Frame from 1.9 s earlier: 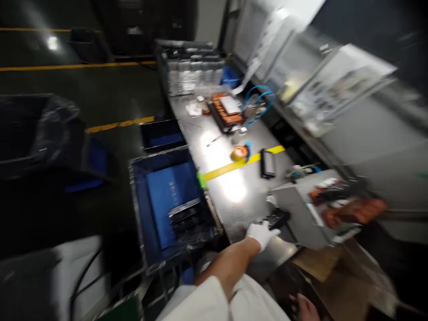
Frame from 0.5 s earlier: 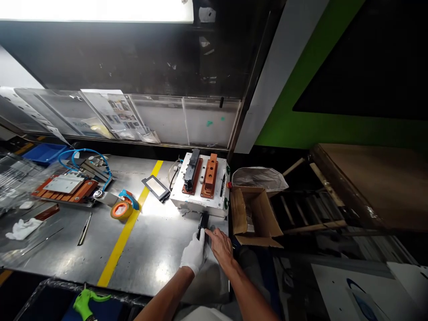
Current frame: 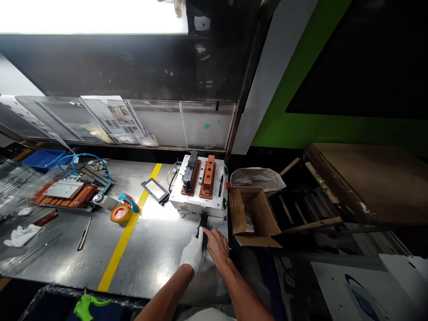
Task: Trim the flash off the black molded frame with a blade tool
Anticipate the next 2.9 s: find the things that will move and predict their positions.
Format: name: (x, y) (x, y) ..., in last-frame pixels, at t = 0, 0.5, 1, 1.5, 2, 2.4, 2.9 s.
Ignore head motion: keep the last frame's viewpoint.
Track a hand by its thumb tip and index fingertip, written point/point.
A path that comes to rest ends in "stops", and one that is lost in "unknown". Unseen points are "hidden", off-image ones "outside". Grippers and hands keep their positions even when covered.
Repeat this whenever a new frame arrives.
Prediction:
long black molded frame: (203, 226) (203, 229) (201, 233) stops
left hand: (201, 247)/(200, 228) (204, 246)/(198, 227) (196, 265)/(200, 250) (196, 263)/(199, 246) (197, 244)/(195, 225) (190, 186)/(189, 175) (189, 183)/(188, 176)
right hand: (212, 236)/(204, 229) (217, 236)/(208, 226) (211, 264)/(201, 254) (210, 256)/(201, 246) (217, 227)/(208, 216) (201, 177)/(191, 175) (200, 177)/(192, 176)

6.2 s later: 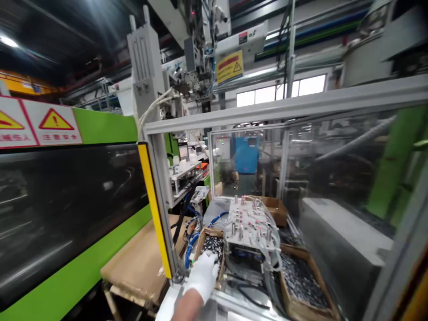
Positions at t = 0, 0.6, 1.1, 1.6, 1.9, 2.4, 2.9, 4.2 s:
handful of small metal inserts: hidden (214, 244) (215, 254) (225, 262) (229, 254) (231, 274) (236, 277) (237, 276)
small metal insert: hidden hidden hidden hidden (232, 237) (254, 220) (258, 228) hidden
left hand: (215, 268)/(218, 263) (216, 238)/(216, 244) (217, 240)/(221, 242) (224, 250)/(227, 264) (227, 244)/(231, 255) (233, 254)/(238, 257) (238, 257)/(242, 264) (240, 254)/(241, 264)

